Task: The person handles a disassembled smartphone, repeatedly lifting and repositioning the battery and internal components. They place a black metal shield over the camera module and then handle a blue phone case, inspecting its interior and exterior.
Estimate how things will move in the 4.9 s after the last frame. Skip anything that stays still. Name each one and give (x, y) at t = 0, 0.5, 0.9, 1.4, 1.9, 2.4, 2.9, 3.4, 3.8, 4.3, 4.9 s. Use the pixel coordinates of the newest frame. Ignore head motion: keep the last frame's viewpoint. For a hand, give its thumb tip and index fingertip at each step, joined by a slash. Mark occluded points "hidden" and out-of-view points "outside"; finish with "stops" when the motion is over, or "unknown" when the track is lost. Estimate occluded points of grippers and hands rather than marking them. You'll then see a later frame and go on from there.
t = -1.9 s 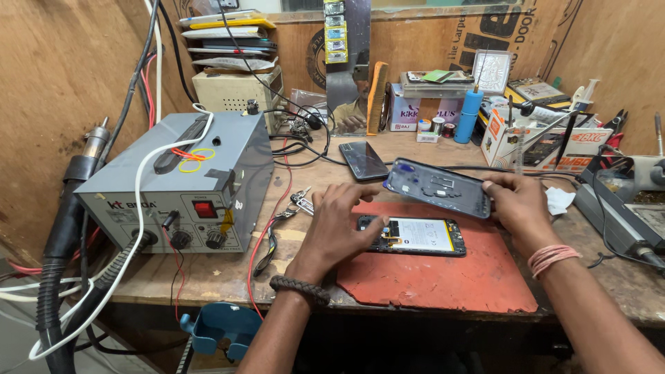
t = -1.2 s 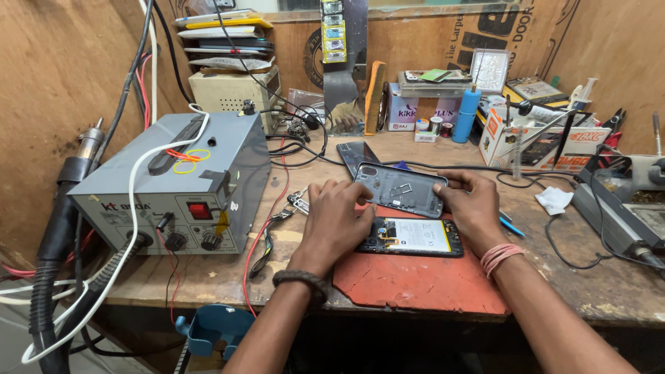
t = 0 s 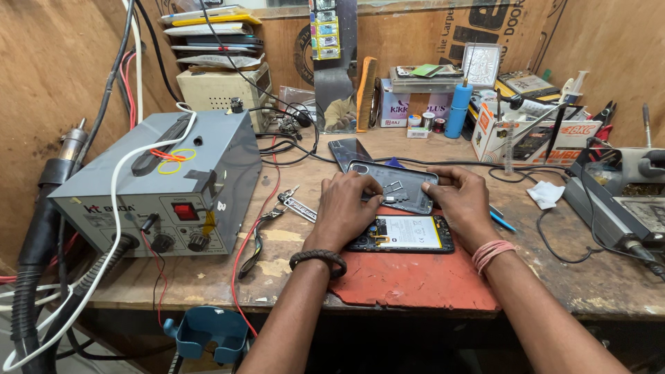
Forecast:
small black metal shield: (394, 199) (394, 195) hidden hidden hidden hidden hidden (365, 213) stops
SIM card tray: (393, 187) (393, 186) (395, 182) (394, 200) (389, 201) (390, 201) hidden hidden hidden hidden hidden
left hand: (381, 200)/(377, 195) (382, 196)/(376, 194) (354, 175)/(353, 184) (361, 194)/(360, 192) (386, 199)/(385, 193) (384, 203)/(382, 195) (383, 202)/(380, 195) (353, 169)/(355, 169) (351, 197)/(347, 199) (350, 185)/(339, 198) (343, 187)/(340, 185)
right hand: (424, 187)/(428, 172) (424, 189)/(427, 172) (434, 192)/(430, 168) (428, 194)/(429, 168) (417, 194)/(418, 168) (415, 192)/(417, 171) (416, 192)/(417, 172) (413, 199)/(413, 176) (419, 195)/(423, 178) (423, 194)/(427, 176) (430, 192)/(433, 177)

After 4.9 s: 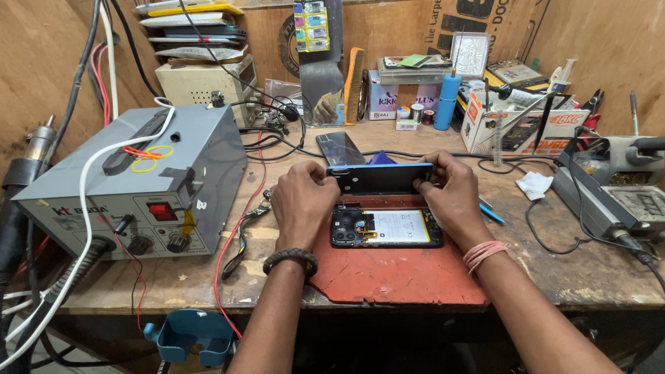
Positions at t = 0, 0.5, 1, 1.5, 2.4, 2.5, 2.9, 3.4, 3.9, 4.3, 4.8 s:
blue phone back cover: (380, 179) (382, 180) (385, 181) (385, 180) (390, 177) (390, 178) (395, 175) (393, 176) (381, 183) (416, 155) (453, 145)
left hand: (328, 181)/(326, 180) (332, 182)/(329, 181) (333, 185)/(329, 182) (334, 184)/(330, 177) (350, 187)/(343, 177) (350, 188)/(346, 177) (354, 190)/(351, 173) (349, 186)/(350, 168) (347, 170)/(366, 155) (333, 171)/(339, 160) (377, 194)/(374, 196)
right hand: (417, 184)/(420, 169) (419, 184)/(420, 172) (424, 187)/(422, 177) (425, 185)/(423, 175) (423, 179)/(425, 169) (423, 178)/(425, 170) (425, 180)/(431, 169) (431, 178)/(420, 167) (402, 205)/(383, 154) (397, 171)/(433, 152) (437, 142)/(453, 150)

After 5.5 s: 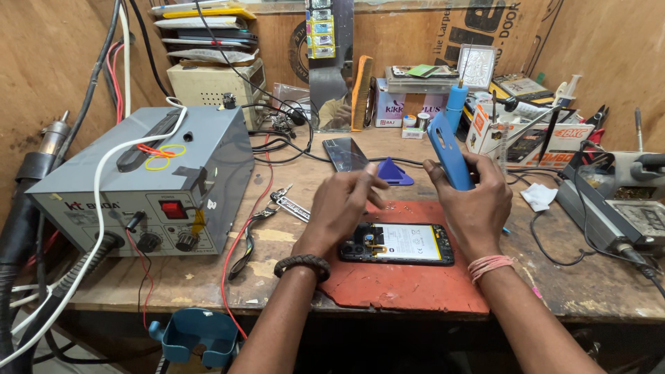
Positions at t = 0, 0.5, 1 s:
blue phone back cover: (450, 154) (448, 168) (453, 166)
left hand: (373, 166)/(383, 188) (367, 211)/(371, 207) (341, 181)/(343, 178)
right hand: (428, 165)/(460, 164) (430, 194)/(475, 164) (436, 191)/(482, 163)

